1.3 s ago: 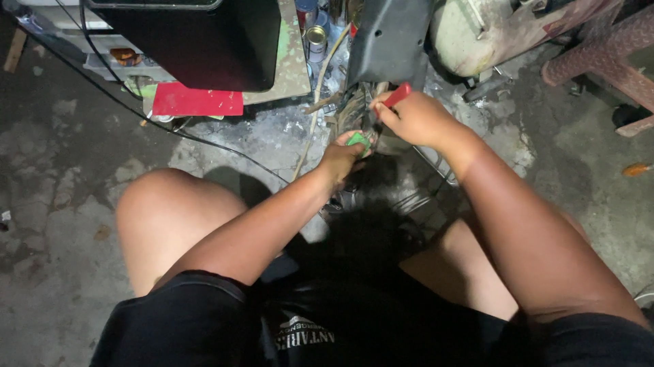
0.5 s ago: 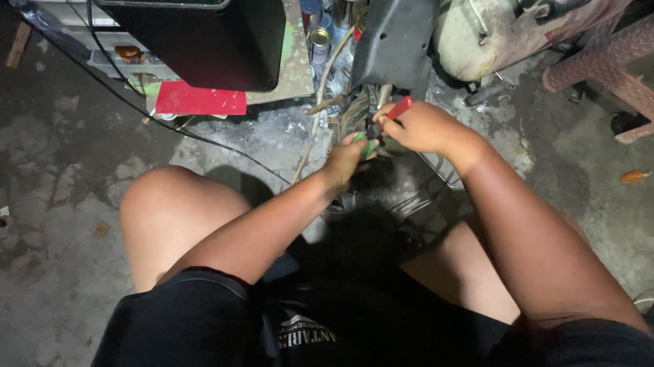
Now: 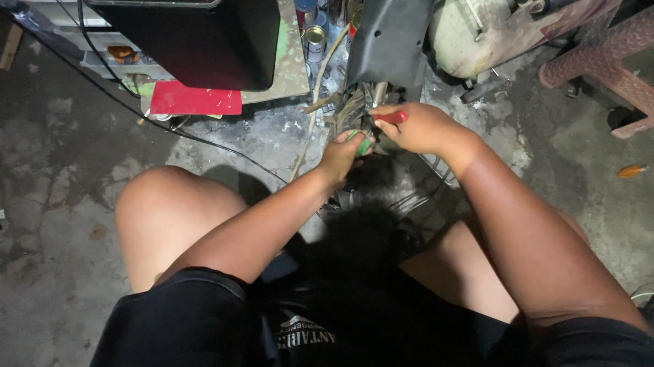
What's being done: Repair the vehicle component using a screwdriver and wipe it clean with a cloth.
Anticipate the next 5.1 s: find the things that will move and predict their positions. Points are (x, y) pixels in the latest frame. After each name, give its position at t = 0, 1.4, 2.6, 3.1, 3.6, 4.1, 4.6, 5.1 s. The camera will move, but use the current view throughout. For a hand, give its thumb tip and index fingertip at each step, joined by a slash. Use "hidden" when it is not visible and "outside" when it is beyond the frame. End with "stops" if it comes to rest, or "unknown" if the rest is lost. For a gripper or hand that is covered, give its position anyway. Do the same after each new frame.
red-handled tool: (388, 117) (386, 101) (448, 150) (451, 130) (400, 125) (393, 120) (404, 114) (393, 117)
green wiring connector: (361, 143) (358, 143) (350, 133) (368, 137) (364, 131) stops
left hand: (365, 131)/(362, 132) (364, 139)/(364, 134) (342, 131)/(340, 127) (341, 127)/(357, 132) (350, 127)/(356, 129) (348, 135)/(355, 130) stops
right hand: (380, 120)/(372, 115) (371, 120)/(381, 134) (434, 162)/(453, 172) (434, 139)/(440, 151) (395, 126)/(377, 117) (382, 130)/(367, 118) (394, 113)/(383, 112) (383, 114)/(370, 116)

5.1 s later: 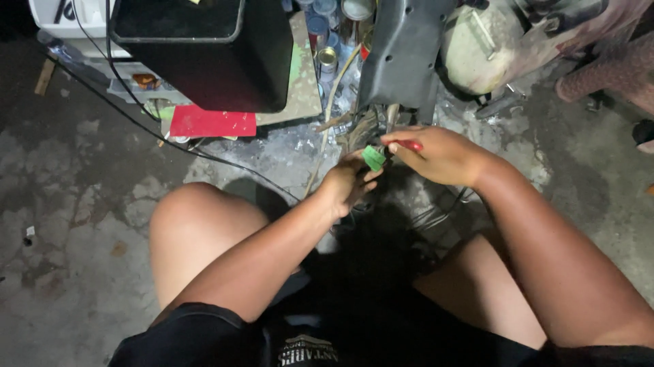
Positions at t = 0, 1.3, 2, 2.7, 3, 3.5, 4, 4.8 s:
red-handled tool: (405, 145) (410, 110) (398, 149) (395, 172) (394, 178) (401, 174) (402, 162) (402, 177)
green wiring connector: (373, 158) (383, 166) (346, 136) (335, 151) stops
left hand: (360, 161)/(368, 151) (373, 166)/(375, 157) (323, 134)/(333, 136) (340, 160)/(337, 157) (377, 203)/(361, 189) (356, 245)/(341, 231) (345, 236)/(338, 220) (341, 236)/(338, 218)
right hand: (394, 143)/(382, 143) (394, 107)/(395, 113) (392, 154)/(404, 164) (383, 176)/(387, 183) (381, 180)/(378, 176) (390, 179)/(394, 189) (390, 165)/(391, 189) (389, 180)/(390, 194)

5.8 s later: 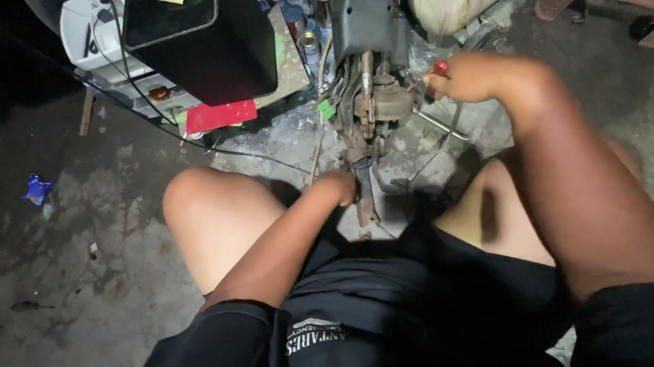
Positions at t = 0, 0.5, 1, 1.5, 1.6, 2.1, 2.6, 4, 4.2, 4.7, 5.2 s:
red-handled tool: (437, 71) (452, 67) (451, 60) (418, 53) (408, 56) (385, 52) (369, 50) (395, 39) (396, 40) (389, 41) (402, 3)
green wiring connector: (326, 108) (326, 108) (326, 108) (326, 108) (328, 109) (342, 109) (352, 91) (376, 57) (377, 57) (377, 55) (351, 80)
left hand: (341, 200)/(344, 196) (370, 199)/(358, 200) (374, 168)/(347, 178) (347, 117)/(325, 108) (344, 110)/(315, 103) (332, 91)/(337, 93) (335, 72)/(344, 74) (354, 72)/(367, 62) (353, 70)/(370, 62) (351, 68)/(370, 62) (331, 88)/(334, 87)
right hand: (425, 81)/(438, 99) (442, 68)/(452, 92) (438, 57)/(453, 85) (407, 61)/(443, 65) (399, 61)/(429, 76) (376, 57)/(373, 65) (360, 47)/(359, 70) (377, 45)/(374, 39) (378, 46)/(374, 39) (375, 54)/(372, 47) (380, 16)/(380, 17)

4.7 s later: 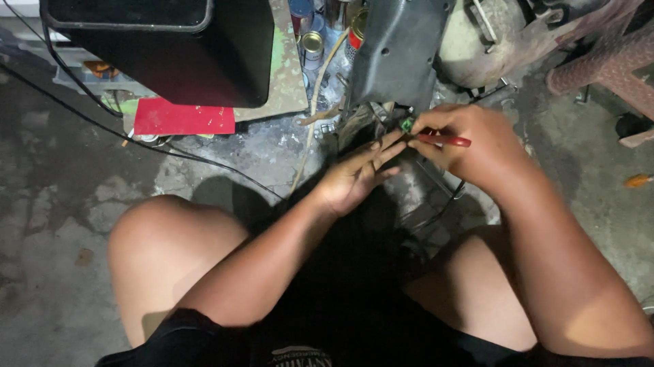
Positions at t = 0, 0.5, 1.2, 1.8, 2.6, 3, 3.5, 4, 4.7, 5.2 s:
red-handled tool: (439, 140) (460, 90) (420, 114) (454, 167) (479, 186) (495, 191) (525, 178) (513, 188) (513, 194) (508, 188)
green wiring connector: (407, 124) (364, 136) (320, 148) (327, 158) stops
left hand: (380, 145)/(399, 136) (341, 141)/(344, 140) (337, 148)/(315, 130) (354, 234)/(343, 202) (342, 267)/(342, 229) (360, 264)/(342, 221) (362, 265)/(342, 220) (355, 276)/(341, 228) (364, 258)/(351, 220) (379, 285)/(374, 233)
right hand: (418, 148)/(415, 137) (432, 97)/(427, 91) (405, 131)/(394, 119) (447, 206)/(448, 199) (477, 236)/(470, 220) (484, 245)/(488, 238) (515, 230)/(522, 239) (510, 230)/(533, 242) (506, 237)/(537, 253) (510, 236)/(538, 251)

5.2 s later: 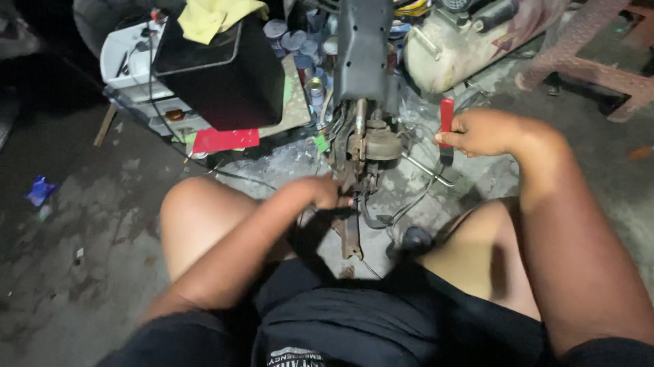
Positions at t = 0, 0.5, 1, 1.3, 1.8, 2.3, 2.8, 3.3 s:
red-handled tool: (447, 124) (434, 117) (429, 126) (417, 124) (394, 146) (386, 158) (377, 169) (377, 169)
yellow cloth: (217, 15) (217, 15) (217, 15) (220, 1) outside (357, 64) (418, 80) (372, 12)
left hand: (352, 204)/(350, 174) (273, 89)/(247, 45) (246, 30)/(236, 26) (233, 22)/(221, 16) outside (346, 15)/outside (382, 38)/(386, 50) (374, 91)/(337, 58)
right hand: (434, 139)/(462, 150) (424, 133)/(453, 142) (418, 135)/(443, 142) (407, 131)/(433, 133) (388, 153)/(412, 157) (364, 106)/(425, 30) (437, 59)/(432, 58) (368, 33)/outside

